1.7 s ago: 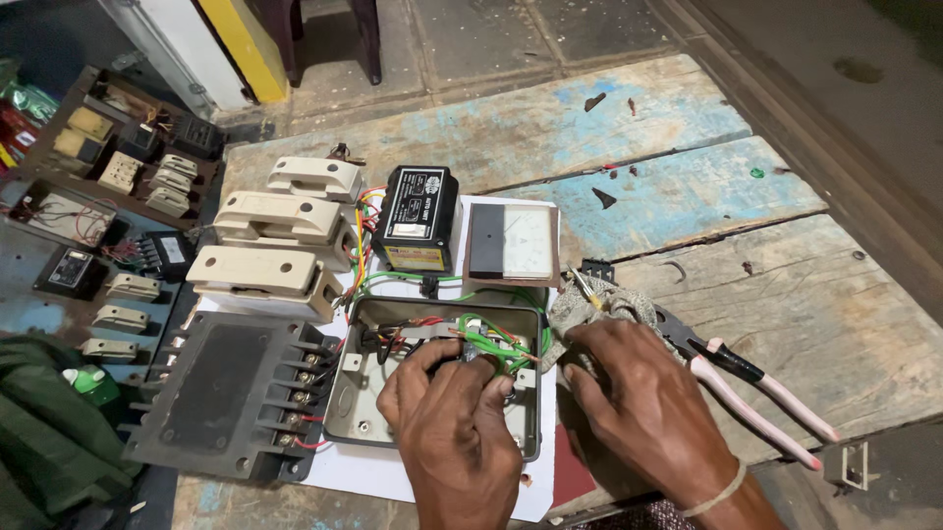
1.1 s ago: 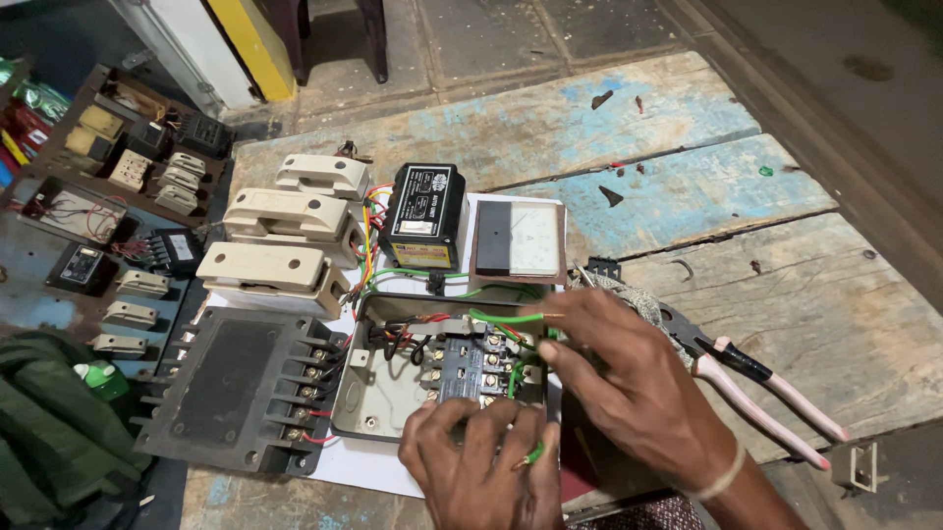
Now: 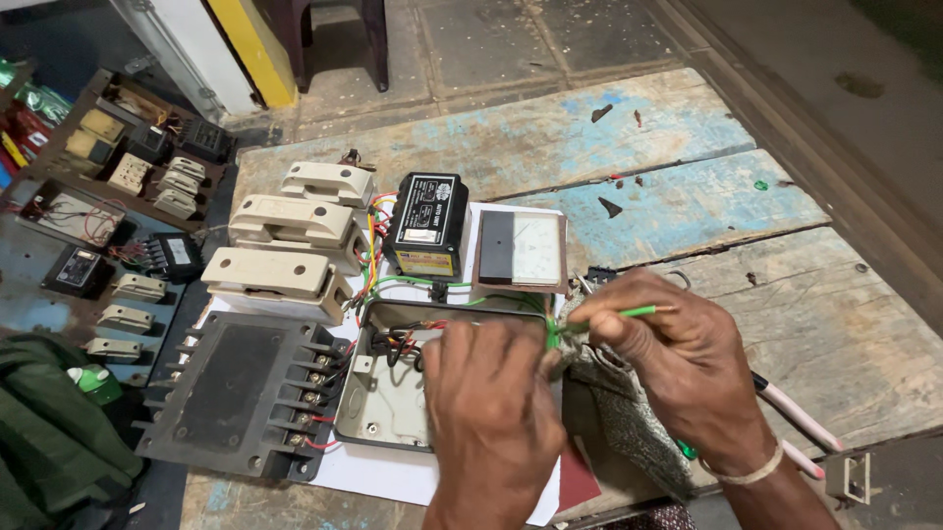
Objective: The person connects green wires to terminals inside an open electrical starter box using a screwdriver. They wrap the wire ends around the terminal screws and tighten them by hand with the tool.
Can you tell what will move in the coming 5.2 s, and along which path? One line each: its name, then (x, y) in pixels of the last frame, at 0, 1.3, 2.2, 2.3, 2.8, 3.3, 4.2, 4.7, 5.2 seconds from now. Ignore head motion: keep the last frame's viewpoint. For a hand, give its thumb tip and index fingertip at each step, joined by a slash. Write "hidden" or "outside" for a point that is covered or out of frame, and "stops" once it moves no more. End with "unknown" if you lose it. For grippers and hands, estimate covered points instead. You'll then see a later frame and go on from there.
green wire with stripped end: (553, 339) (586, 384) (552, 428) (553, 437) (588, 405) (602, 343) (521, 298) (499, 294) (520, 332)
green wire with stripped end: (597, 318) (525, 310) (525, 310) (525, 310) (525, 310) (561, 300) (566, 344) (539, 303) (573, 280)
left hand: (543, 365)/(541, 332) (504, 361)/(518, 320) (503, 351)/(511, 336) (504, 345)/(507, 343) (505, 334)/(506, 324) (534, 320)/(552, 304) (493, 328)/(502, 313) (498, 323)/(504, 329) (532, 368)/(530, 386)
right hand: (600, 326)/(582, 323) (637, 338)/(617, 362) (577, 397)/(557, 418) (579, 406)/(563, 424) (639, 377)/(613, 398) (661, 323)/(634, 330) (586, 308)/(574, 315) (500, 374)/(498, 336) (529, 300)/(529, 295)

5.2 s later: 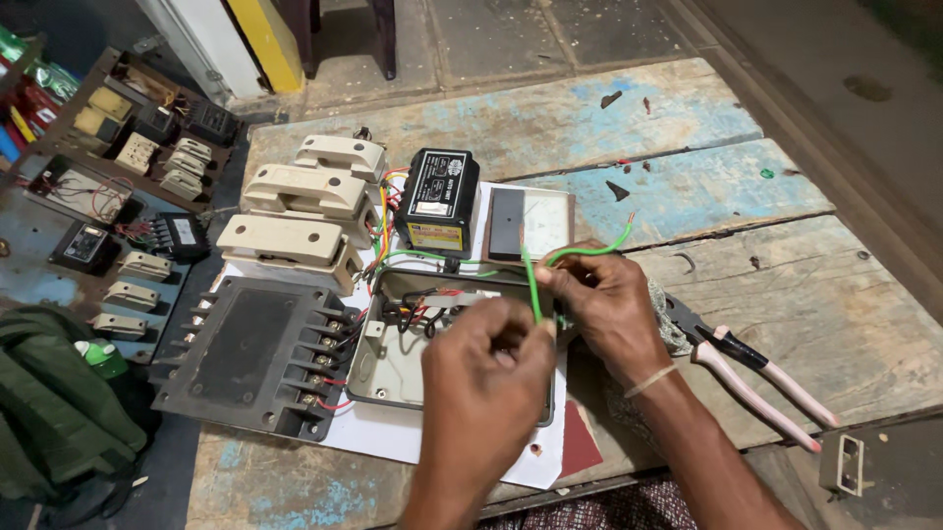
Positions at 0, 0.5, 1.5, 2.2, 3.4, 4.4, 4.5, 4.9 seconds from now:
green wire with stripped end: (533, 294) (528, 390) (569, 407) (559, 411) stops
green wire with stripped end: (582, 252) (530, 261) stops
green-handled screwdriver: (603, 278) (603, 278) (603, 278) (603, 278) (653, 354) (637, 268) (631, 270) (622, 272)
left hand: (543, 330)/(541, 348) (549, 411)/(537, 392) (581, 434)/(561, 400) (529, 399)/(543, 337) (594, 417)/(523, 359) (549, 439)/(490, 403) (549, 437)/(488, 400) (544, 433)/(486, 399)
right hand: (538, 274)/(538, 269) (535, 294)/(540, 279) (618, 356)/(603, 345) (570, 378)/(554, 372) (665, 404)/(683, 372) (757, 176)/(713, 204) (743, 181)/(702, 190) (784, 168)/(683, 208)

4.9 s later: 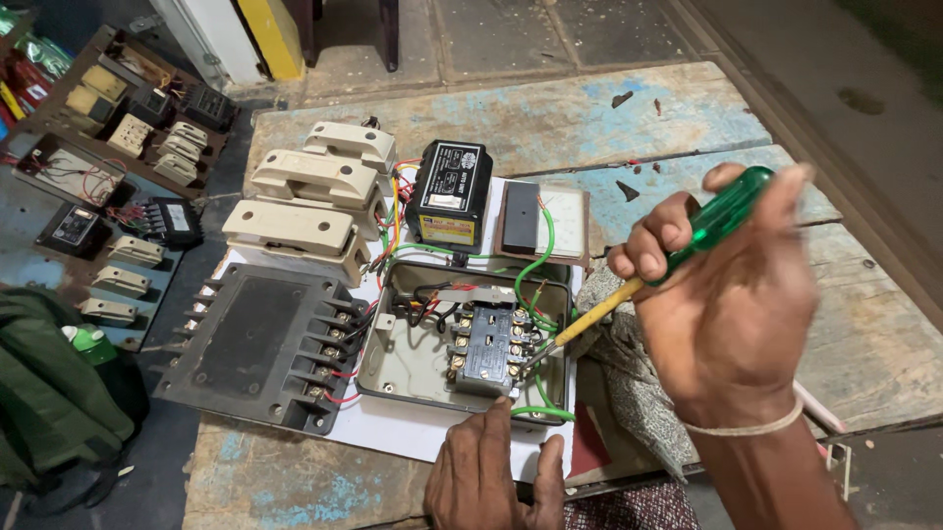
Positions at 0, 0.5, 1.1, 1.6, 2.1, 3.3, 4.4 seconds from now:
green-handled screwdriver: (653, 274) (654, 268) (645, 264) (643, 264) (627, 259) (629, 252) (543, 296)
left hand: (554, 434)/(496, 398) (550, 433)/(499, 396) (549, 435)/(501, 398) (550, 436)/(501, 399) (549, 439)/(500, 398) (547, 439)/(501, 399) (541, 450)/(500, 396)
right hand: (823, 177)/(717, 212) (838, 150)/(706, 253) (814, 142)/(691, 250) (807, 135)/(692, 249) (770, 123)/(682, 249) (765, 108)/(678, 229) (593, 155)/(548, 244)

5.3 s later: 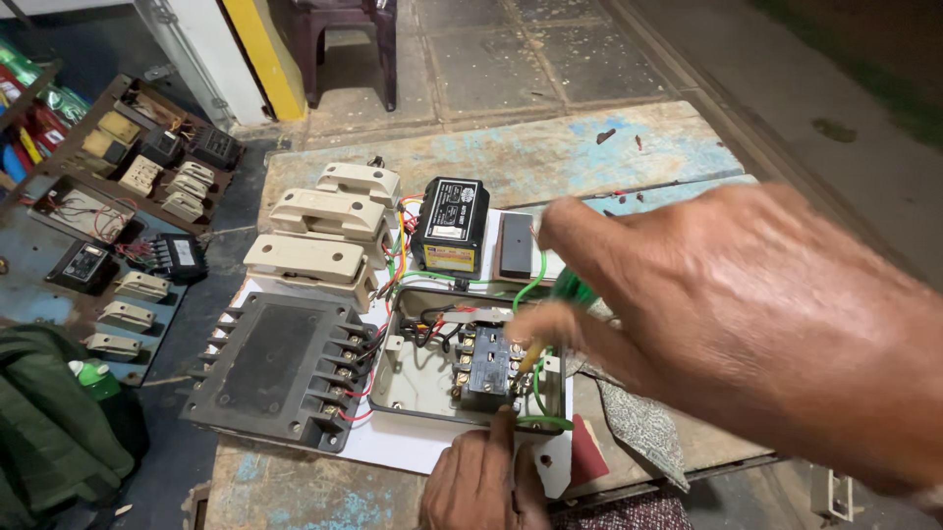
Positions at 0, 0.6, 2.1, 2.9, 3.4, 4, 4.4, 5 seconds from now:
green wire with stripped end: (551, 421) (551, 421) (537, 403) (533, 405) (516, 413) (502, 406) (503, 411) (530, 416)
green-handled screwdriver: (557, 317) (569, 319) (752, 294) (673, 317) stops
left hand: (523, 447)/(498, 405) (522, 447)/(496, 401) (570, 406)/(517, 380) (514, 398)/(507, 357) (523, 416)/(453, 361) (504, 394)/(476, 372) (513, 403)/(483, 385) (525, 408)/(507, 382)
right hand: (559, 353)/(553, 308) (574, 350)/(610, 301) (790, 306)/(823, 296) (588, 382)/(582, 366) (573, 346)/(565, 350) (579, 340)/(576, 339) (565, 342)/(564, 352) (570, 346)/(569, 354)

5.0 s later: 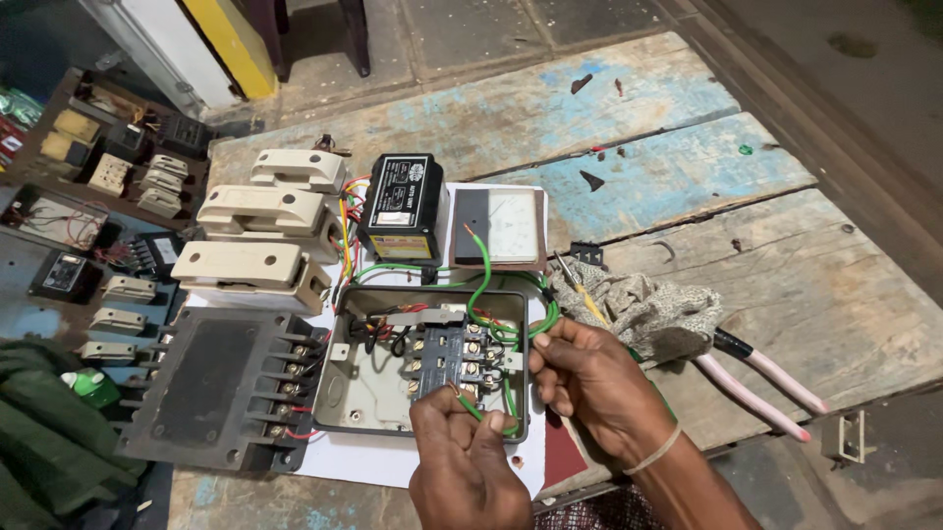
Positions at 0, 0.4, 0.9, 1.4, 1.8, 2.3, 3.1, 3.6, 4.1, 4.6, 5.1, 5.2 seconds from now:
green wire with stripped end: (494, 425) (502, 418) (502, 390) (492, 401) (491, 398) (492, 403) stops
left hand: (487, 417)/(466, 389) (501, 412)/(469, 386) (506, 440)/(491, 407) (474, 416)/(479, 373) (475, 413)/(477, 390) (471, 422)/(436, 349) (472, 416)/(442, 366) (475, 407)/(445, 359) stops
right hand: (544, 338)/(544, 347) (542, 390)/(548, 366) (503, 407)/(501, 378) (504, 420)/(493, 382) (508, 410)/(501, 384) (511, 412)/(504, 388) (499, 423)/(498, 383) (505, 417)/(503, 389) (502, 421)/(500, 393) stops

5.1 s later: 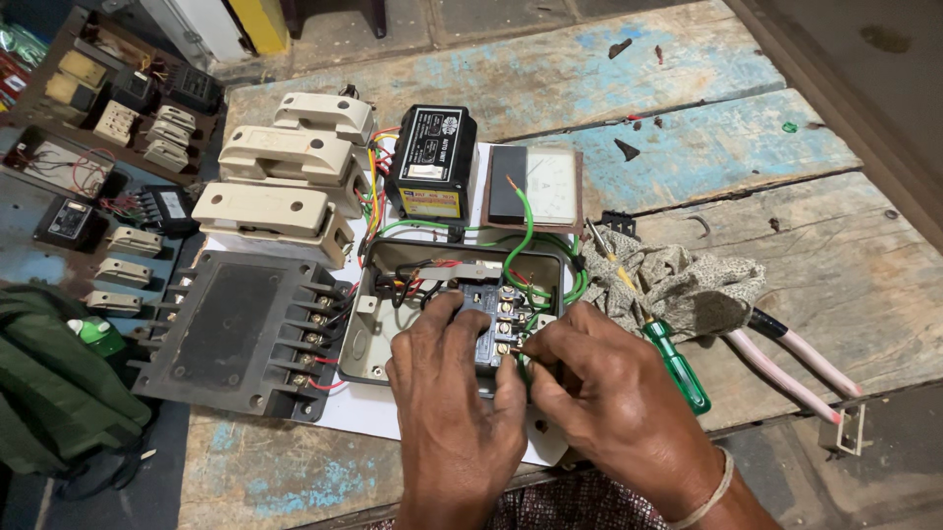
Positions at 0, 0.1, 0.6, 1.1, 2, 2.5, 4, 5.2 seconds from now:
green-handled screwdriver: (651, 319) (651, 319) (651, 319) (651, 319) (651, 319) (651, 319) (651, 319) (816, 272)
left hand: (506, 369)/(479, 313) (507, 366)/(478, 312) (509, 363)/(478, 317) (507, 372)/(482, 310) (510, 366)/(483, 309) (510, 367)/(480, 308) (547, 412)/(521, 378) (573, 439)/(531, 364)
right hand: (532, 377)/(534, 356) (531, 378)/(530, 354) (534, 377)/(536, 352) (533, 372)/(534, 352) (531, 371)/(532, 351) (534, 369)/(531, 344) (562, 356)/(572, 318) (923, 228)/(838, 227)

